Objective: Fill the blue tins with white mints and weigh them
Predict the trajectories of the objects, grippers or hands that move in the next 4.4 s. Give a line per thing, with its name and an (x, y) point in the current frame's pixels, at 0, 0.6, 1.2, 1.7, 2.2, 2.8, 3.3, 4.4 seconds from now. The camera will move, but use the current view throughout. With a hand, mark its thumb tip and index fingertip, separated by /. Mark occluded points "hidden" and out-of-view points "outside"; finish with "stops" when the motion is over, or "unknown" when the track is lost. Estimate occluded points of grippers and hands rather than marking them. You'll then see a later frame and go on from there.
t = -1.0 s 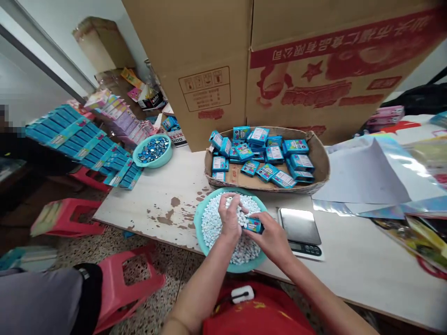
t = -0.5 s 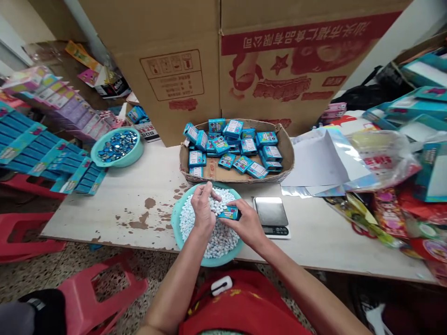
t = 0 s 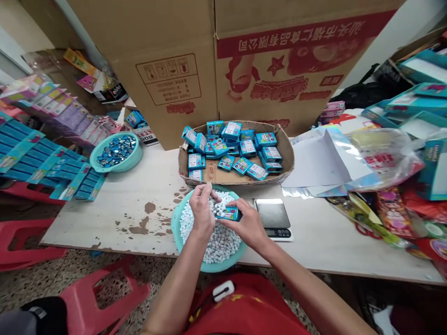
blue mint tin: (228, 214) (226, 212) (248, 214) (244, 217) (222, 217) (226, 214) (223, 217) (229, 215)
left hand: (210, 182)/(211, 190) (214, 186)/(214, 192) (225, 207)/(222, 200) (221, 204)/(218, 208) (202, 193)/(203, 200) (208, 190)/(208, 198) (203, 189)/(207, 201) (212, 189)/(216, 205)
right hand: (221, 218)/(226, 207) (221, 217)/(225, 206) (242, 216)/(247, 205) (237, 221)/(244, 212) (218, 222)/(220, 212) (220, 220)/(223, 209) (216, 221)/(218, 210) (228, 221)/(231, 209)

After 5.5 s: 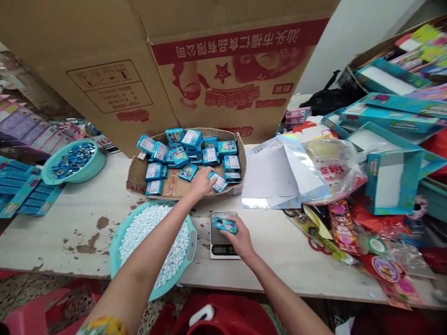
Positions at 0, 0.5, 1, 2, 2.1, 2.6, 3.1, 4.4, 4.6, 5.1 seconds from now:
blue mint tin: (231, 163) (234, 161) (223, 179) (183, 242) (178, 241) (156, 248) (159, 243) (147, 245) (161, 241) (170, 242)
left hand: (215, 177)/(214, 172) (235, 172)/(237, 162) (217, 157)/(217, 157) (159, 226)/(159, 225) (156, 226)/(155, 227) (104, 232)/(110, 236) (113, 223)/(119, 231) (53, 242)/(82, 235) (122, 228)/(135, 225) (151, 225)/(150, 230)
right hand: (222, 230)/(227, 219) (262, 252)/(264, 245) (260, 255)/(263, 245) (162, 257)/(176, 242) (156, 255)/(170, 239) (138, 261)/(141, 247) (140, 257)/(143, 243) (121, 265)/(130, 246) (137, 258)/(147, 239) (150, 255)/(160, 240)

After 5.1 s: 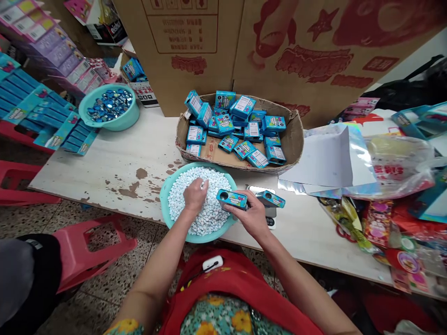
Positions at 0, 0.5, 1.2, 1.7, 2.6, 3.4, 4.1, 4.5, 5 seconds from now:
blue mint tin: (232, 199) (215, 198) (219, 197) (219, 193) (242, 197) (219, 193) (235, 197) (323, 230) (339, 231)
left hand: (207, 182)/(205, 186) (192, 175)/(196, 178) (204, 161)/(207, 170) (207, 164)/(209, 170) (223, 184)/(219, 185) (194, 159)/(196, 171) (208, 166)/(209, 172) (280, 169)/(273, 181) (287, 171)/(281, 181)
right hand: (226, 205)/(232, 195) (212, 204)/(213, 193) (214, 200)/(216, 188) (216, 196)/(220, 185) (238, 203)/(245, 192) (217, 199)/(222, 188) (239, 205)/(245, 193) (329, 230)/(337, 226) (348, 230)/(354, 227)

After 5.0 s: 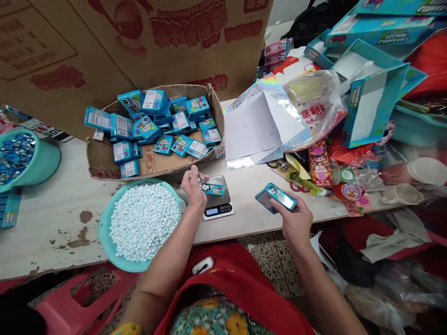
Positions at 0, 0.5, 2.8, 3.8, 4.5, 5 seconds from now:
blue mint tin: (277, 197) (276, 191) (215, 190) (215, 190) (142, 209) (79, 216)
left hand: (193, 167)/(198, 177) (184, 164)/(190, 172) (92, 216)/(92, 220) (139, 213)/(140, 209) (111, 227)/(99, 208) (81, 214)/(65, 219)
right hand: (272, 200)/(282, 192) (271, 193)/(280, 185) (239, 205)/(245, 200) (237, 204)/(240, 198) (143, 206)/(144, 181) unknown

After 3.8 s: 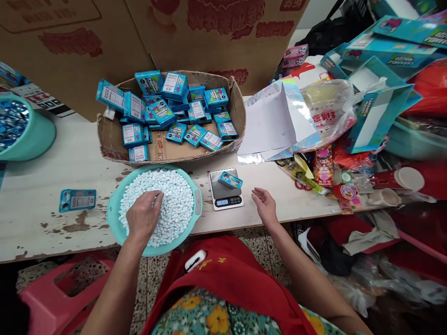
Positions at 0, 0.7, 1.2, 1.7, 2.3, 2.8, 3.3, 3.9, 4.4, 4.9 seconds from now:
blue mint tin: (230, 181) (165, 192) (82, 197) (85, 199) stops
blue mint tin: (212, 141) (212, 141) (209, 141) (207, 140) (235, 188) (274, 203) (259, 205) (257, 221) (173, 203) (166, 200)
left hand: (162, 195)/(161, 192) (147, 204)/(137, 184) (87, 195)/(68, 199) unknown
right hand: (253, 194)/(255, 190) (179, 186)/(180, 162) unknown

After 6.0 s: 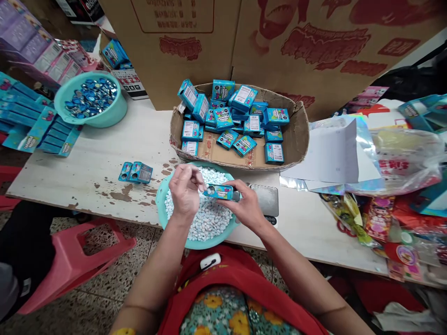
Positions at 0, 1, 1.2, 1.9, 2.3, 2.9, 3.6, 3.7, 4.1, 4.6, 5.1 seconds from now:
blue mint tin: (219, 192) (222, 200) (215, 201) (216, 200) (214, 199) (215, 198) (223, 193) (228, 195) (240, 194) (223, 196) (268, 197)
left hand: (192, 167)/(197, 171) (202, 178)/(202, 182) (197, 178)/(200, 181) (198, 170)/(198, 176) (192, 169)/(200, 178) (197, 171)/(200, 176) (182, 172)/(191, 170) (195, 170)/(197, 171) (217, 184)/(213, 187) (200, 168)/(202, 180) (215, 178)/(212, 180)
right hand: (220, 200)/(224, 189) (222, 205)/(225, 195) (215, 206)/(218, 195) (214, 205)/(218, 193) (214, 202)/(217, 192) (213, 203)/(217, 193) (220, 204)/(225, 190) (228, 205)/(232, 190) (239, 204)/(244, 190) (221, 203)/(225, 192) (267, 204)/(272, 192)

